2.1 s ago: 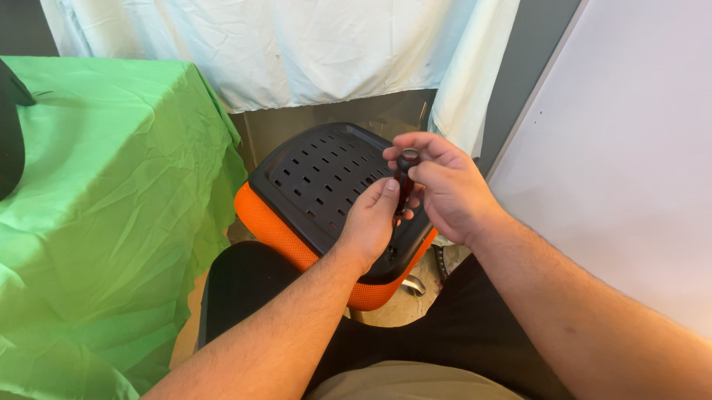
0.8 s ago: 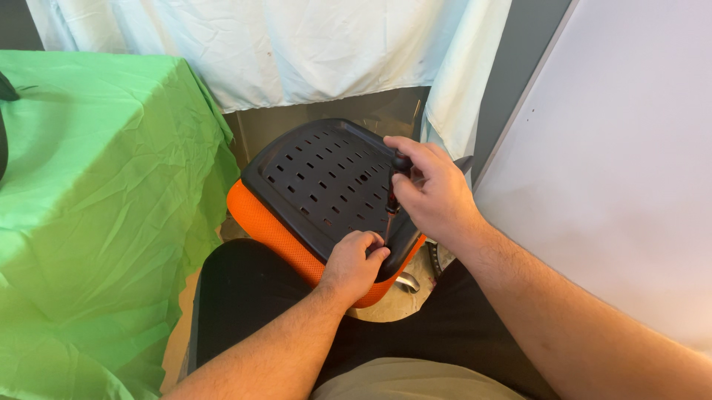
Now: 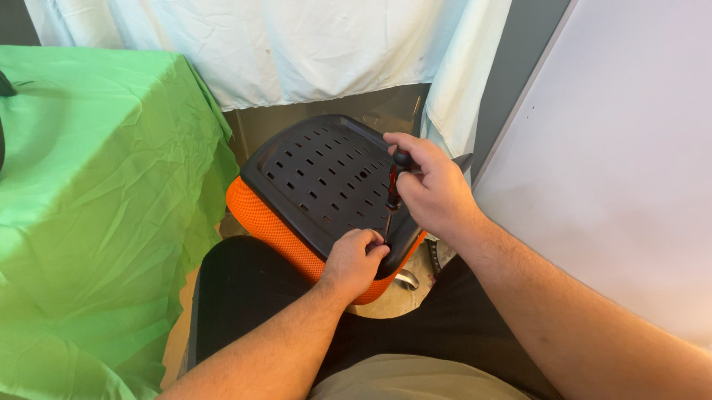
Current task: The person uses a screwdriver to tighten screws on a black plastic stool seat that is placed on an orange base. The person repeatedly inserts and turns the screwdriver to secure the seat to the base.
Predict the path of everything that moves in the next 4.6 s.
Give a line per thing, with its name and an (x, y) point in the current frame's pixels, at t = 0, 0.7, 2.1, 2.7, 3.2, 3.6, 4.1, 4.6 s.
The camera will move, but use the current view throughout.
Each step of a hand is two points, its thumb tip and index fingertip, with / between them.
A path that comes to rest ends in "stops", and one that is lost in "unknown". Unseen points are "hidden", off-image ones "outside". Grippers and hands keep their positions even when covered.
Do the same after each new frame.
right hand: (400, 172)/(386, 135) (401, 173)/(393, 139) (393, 174)/(393, 147) (410, 157)/(396, 133) (407, 167)/(401, 137) (405, 164)/(399, 140) (400, 169)/(395, 146) (410, 157)/(398, 135)

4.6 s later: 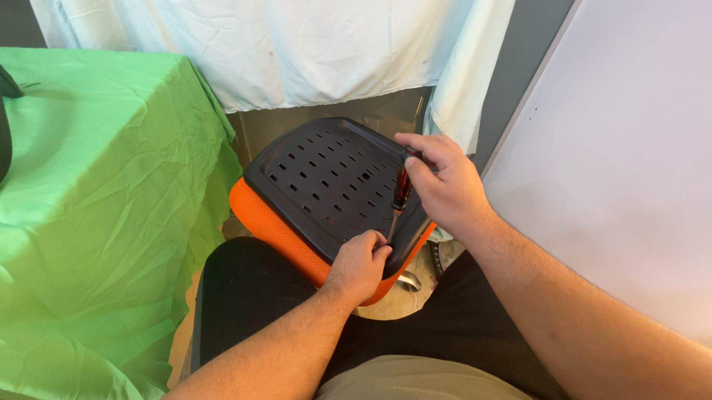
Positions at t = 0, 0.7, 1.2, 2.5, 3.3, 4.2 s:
right hand: (413, 160)/(401, 138) (404, 170)/(399, 146) (412, 162)/(397, 138) (410, 166)/(401, 141) (412, 158)/(402, 137) (402, 170)/(397, 148)

